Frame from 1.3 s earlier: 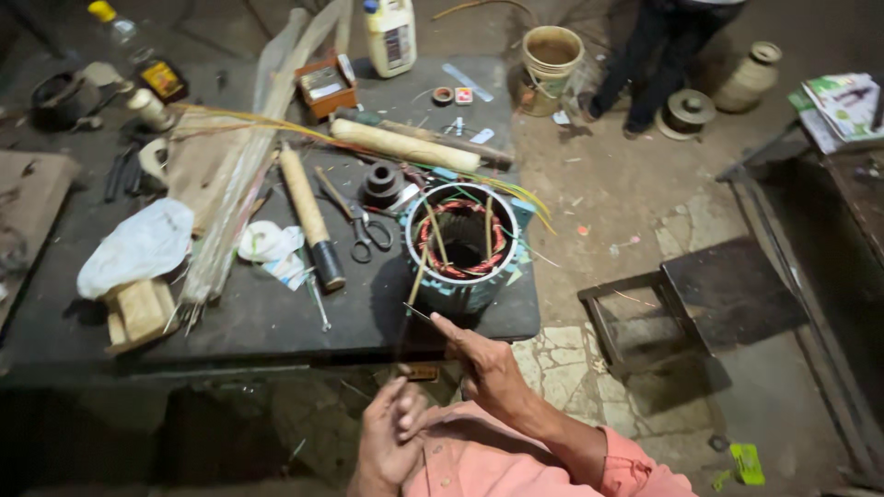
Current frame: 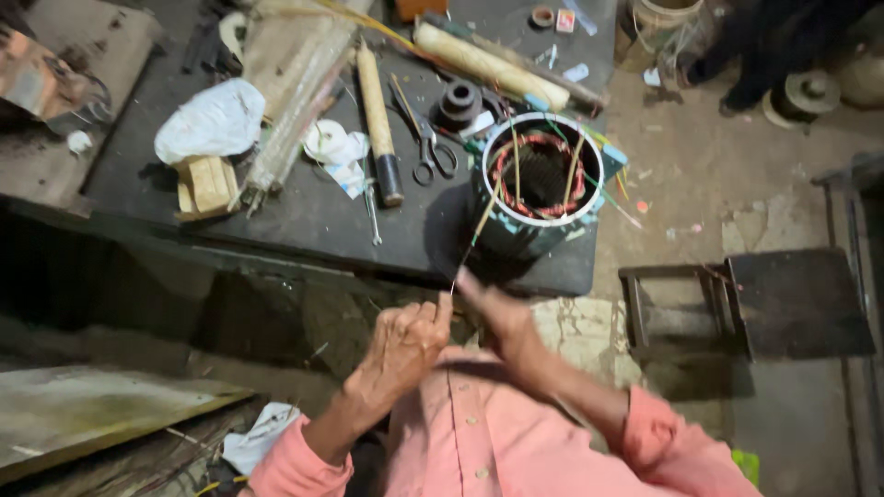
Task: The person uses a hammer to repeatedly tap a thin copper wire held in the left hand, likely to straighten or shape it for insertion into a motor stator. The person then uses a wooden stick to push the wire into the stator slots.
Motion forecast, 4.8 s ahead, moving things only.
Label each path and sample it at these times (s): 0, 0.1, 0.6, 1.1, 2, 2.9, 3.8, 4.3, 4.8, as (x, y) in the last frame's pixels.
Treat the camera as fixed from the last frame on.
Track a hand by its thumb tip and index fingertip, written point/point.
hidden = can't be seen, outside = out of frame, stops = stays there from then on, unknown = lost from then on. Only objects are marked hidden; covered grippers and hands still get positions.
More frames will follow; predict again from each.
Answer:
thin copper lead wire with yellow sleeve: (468, 251) (470, 250) (468, 251) (470, 253) (475, 250) (465, 251) (464, 247) (445, 235) (453, 236)
thin metal scraping blade: (441, 283) (438, 286) (437, 288) (534, 240) hidden (451, 255) (439, 284) (507, 227) hidden
left hand: (440, 333)/(443, 293) (432, 325)/(441, 292) (436, 329)/(439, 295) (452, 302)/(460, 298) (442, 326)/(449, 295) (436, 307)/(451, 299) (435, 310)/(448, 302) (399, 301)/(398, 265) (409, 298)/(427, 286)
right hand: (491, 305)/(464, 265) (485, 312)/(460, 270) (487, 321)/(463, 276) (562, 298)/(548, 247) (505, 309)/(470, 266) (490, 297)/(467, 257) (481, 307)/(459, 271) (530, 282)/(519, 232) (427, 255)/(410, 264)

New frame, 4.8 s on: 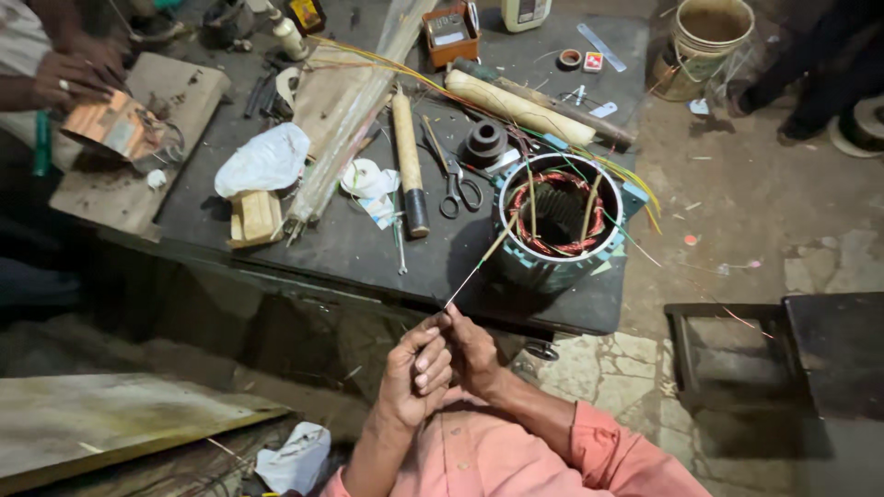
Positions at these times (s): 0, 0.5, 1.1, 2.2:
right hand: (451, 287)/(435, 295) (451, 321)/(452, 278) (474, 352)/(461, 284) (504, 317)/(498, 286)

